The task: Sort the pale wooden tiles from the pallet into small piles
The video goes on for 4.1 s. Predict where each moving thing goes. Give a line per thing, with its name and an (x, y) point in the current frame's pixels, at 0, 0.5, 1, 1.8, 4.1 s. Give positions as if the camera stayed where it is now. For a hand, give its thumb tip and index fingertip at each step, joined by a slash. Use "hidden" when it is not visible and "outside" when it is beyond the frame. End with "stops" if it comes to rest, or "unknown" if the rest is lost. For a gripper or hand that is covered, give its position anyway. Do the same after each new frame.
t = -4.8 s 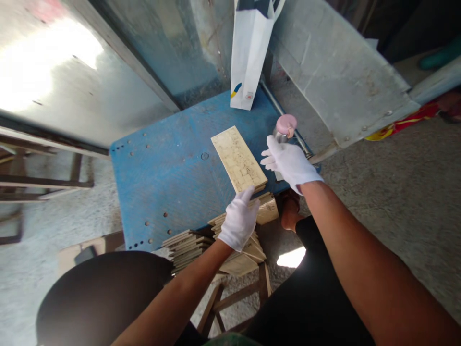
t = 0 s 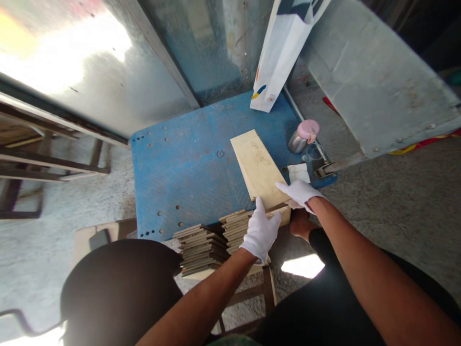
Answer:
pale wooden tile: (260, 171) (252, 191) (234, 200) (293, 220) (280, 223)
pale wooden tile: hidden (256, 161) (256, 161) (256, 161) (265, 178)
left hand: (279, 214)/(265, 195) (227, 174)/(215, 161) (209, 172)/(210, 175) (297, 217)/(292, 218) (265, 215)/(263, 199)
right hand: (274, 185)/(283, 194) (259, 199)/(266, 205) (266, 222)/(266, 219) (289, 154)/(286, 171) (272, 193)/(274, 198)

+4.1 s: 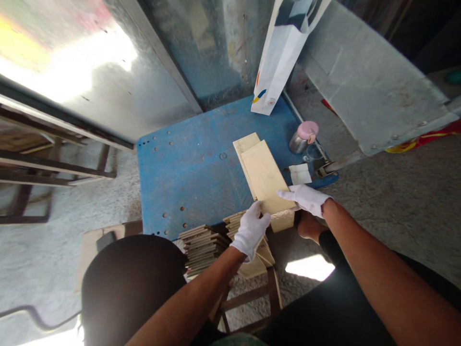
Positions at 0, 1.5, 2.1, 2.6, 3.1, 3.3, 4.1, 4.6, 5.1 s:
pale wooden tile: (267, 178) (272, 212) (286, 221) (283, 221) (283, 221) (283, 221) (283, 221) (283, 221) hidden
pale wooden tile: (246, 144) (246, 144) (246, 144) (246, 144) (257, 163) (257, 163) (262, 179) (247, 194) (248, 206)
left hand: (268, 213)/(265, 197) (271, 196)/(265, 197) (300, 223)/(296, 224) (302, 215)/(304, 209) (262, 193)/(257, 182) (264, 192)/(258, 183) (275, 207)/(271, 197) (225, 177)/(217, 169) (224, 192)/(222, 190)
right hand: (274, 191)/(276, 196) (284, 170)/(287, 174) (282, 171)/(286, 177) (282, 163)/(287, 174) (279, 180)/(283, 184) (276, 180)/(279, 188) (273, 180)/(276, 191) (261, 199)/(262, 200) (270, 207)/(274, 209)

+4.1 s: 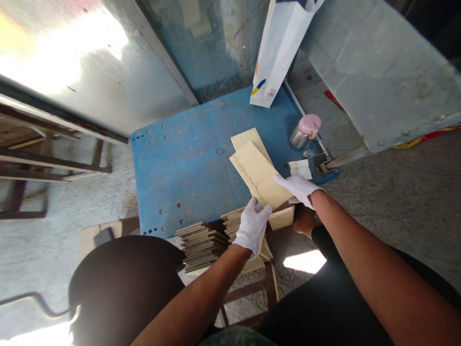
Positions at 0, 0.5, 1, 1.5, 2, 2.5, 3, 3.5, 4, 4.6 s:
pale wooden tile: (260, 176) (244, 192) (244, 205) (286, 224) (287, 225) (284, 220) stops
pale wooden tile: (249, 139) (249, 139) (249, 139) (249, 139) (249, 139) (249, 139) (255, 160) (255, 161) (259, 166) (243, 183)
left hand: (274, 206)/(270, 196) (221, 175)/(213, 165) (219, 192)/(218, 189) (294, 221)/(287, 223) (300, 227)/(293, 227) (281, 206)/(277, 190) (262, 192)/(254, 182) (269, 193)/(256, 183) (263, 194)/(256, 186) (218, 160)/(212, 152)
right hand: (271, 178)/(275, 188) (258, 199)/(260, 199) (268, 208)/(272, 209) (289, 169)/(291, 182) (286, 163)/(292, 179) (281, 164)/(288, 178) (276, 177)/(281, 185) (272, 179)/(275, 187) (272, 177)/(278, 188) (265, 191)/(266, 197)

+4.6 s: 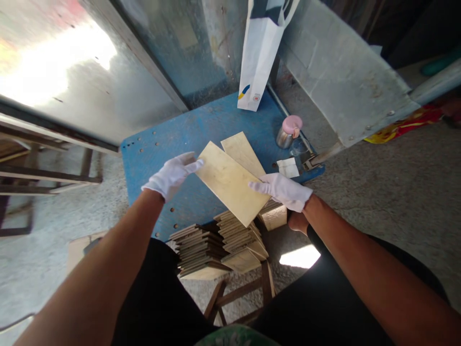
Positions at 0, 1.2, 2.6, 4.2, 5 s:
pale wooden tile: (232, 183) hidden (277, 220) (277, 220) hidden
pale wooden tile: (243, 156) (243, 156) (243, 162) (239, 178) (192, 288)
right hand: (249, 187)/(253, 193) (266, 161)/(274, 172) (267, 175)/(271, 183) (256, 182)/(256, 187) (254, 235)/(254, 216)

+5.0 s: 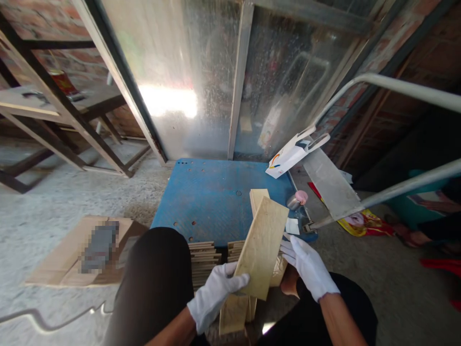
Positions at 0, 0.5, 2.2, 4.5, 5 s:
pale wooden tile: (261, 248) (280, 266) (268, 276) hidden (245, 290)
left hand: (252, 279)/(255, 275) (258, 294)/(260, 296) (249, 287)/(246, 282) (258, 318)/(251, 316) (259, 314)/(255, 306)
right hand: (290, 237)/(283, 235) (312, 243)/(310, 252) (288, 278)/(289, 275) (255, 228)/(278, 216) (258, 226)/(279, 219)

